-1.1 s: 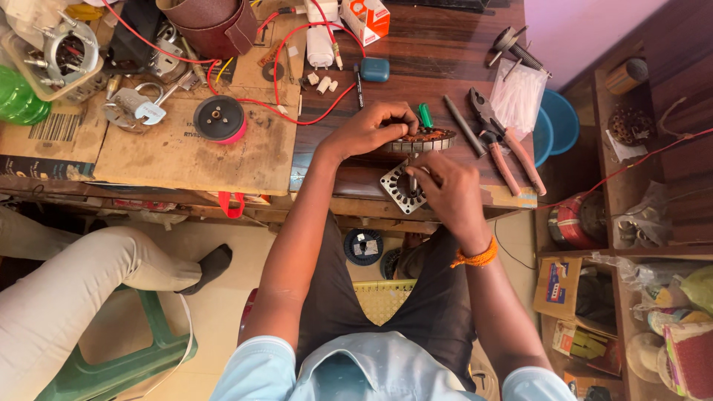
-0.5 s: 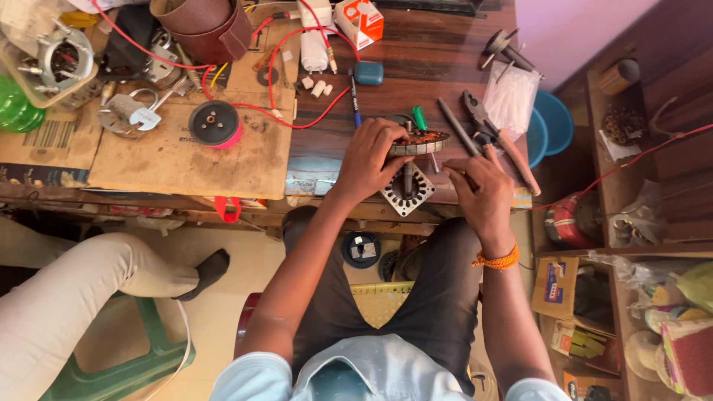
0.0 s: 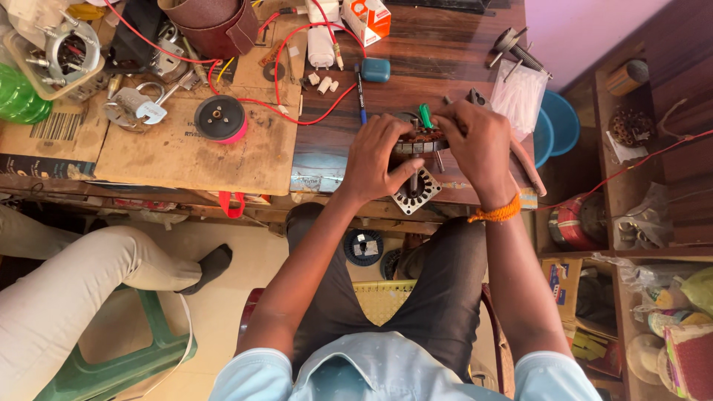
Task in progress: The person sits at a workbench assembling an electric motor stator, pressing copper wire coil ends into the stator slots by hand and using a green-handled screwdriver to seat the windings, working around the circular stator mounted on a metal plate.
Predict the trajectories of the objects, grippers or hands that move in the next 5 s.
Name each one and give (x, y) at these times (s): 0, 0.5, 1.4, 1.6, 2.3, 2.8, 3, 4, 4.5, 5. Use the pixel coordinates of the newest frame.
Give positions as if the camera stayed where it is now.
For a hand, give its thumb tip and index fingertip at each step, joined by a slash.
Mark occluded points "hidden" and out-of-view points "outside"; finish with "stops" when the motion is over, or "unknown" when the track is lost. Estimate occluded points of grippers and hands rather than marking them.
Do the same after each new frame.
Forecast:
left hand: (422, 155)/(408, 129) (421, 129)/(430, 125) (423, 158)/(410, 133) (422, 158)/(410, 133) (430, 154)/(411, 128) (423, 128)/(430, 127) (416, 131)/(424, 132) (419, 157)/(410, 131) (419, 157)/(410, 129) (435, 122)/(423, 110)
right hand: (437, 119)/(444, 115) (431, 122)/(440, 117) (458, 168)/(457, 163) (447, 147)/(451, 145) (439, 117)/(446, 113) (432, 126)/(442, 122) (419, 156)/(426, 149) (451, 148)/(455, 145) (446, 142)/(453, 139) (439, 106)/(443, 102)

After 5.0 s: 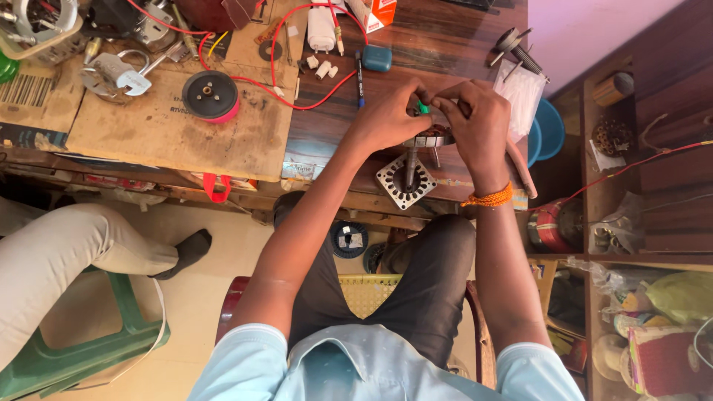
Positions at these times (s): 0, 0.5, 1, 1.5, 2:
left hand: (434, 117)/(422, 104) (414, 127)/(417, 126) (416, 162)/(414, 127) (415, 152)/(412, 125) (415, 151)/(412, 126)
right hand: (440, 101)/(444, 97) (418, 153)/(422, 145) (425, 185)/(425, 181) (444, 150)/(447, 148) (439, 109)/(444, 107)

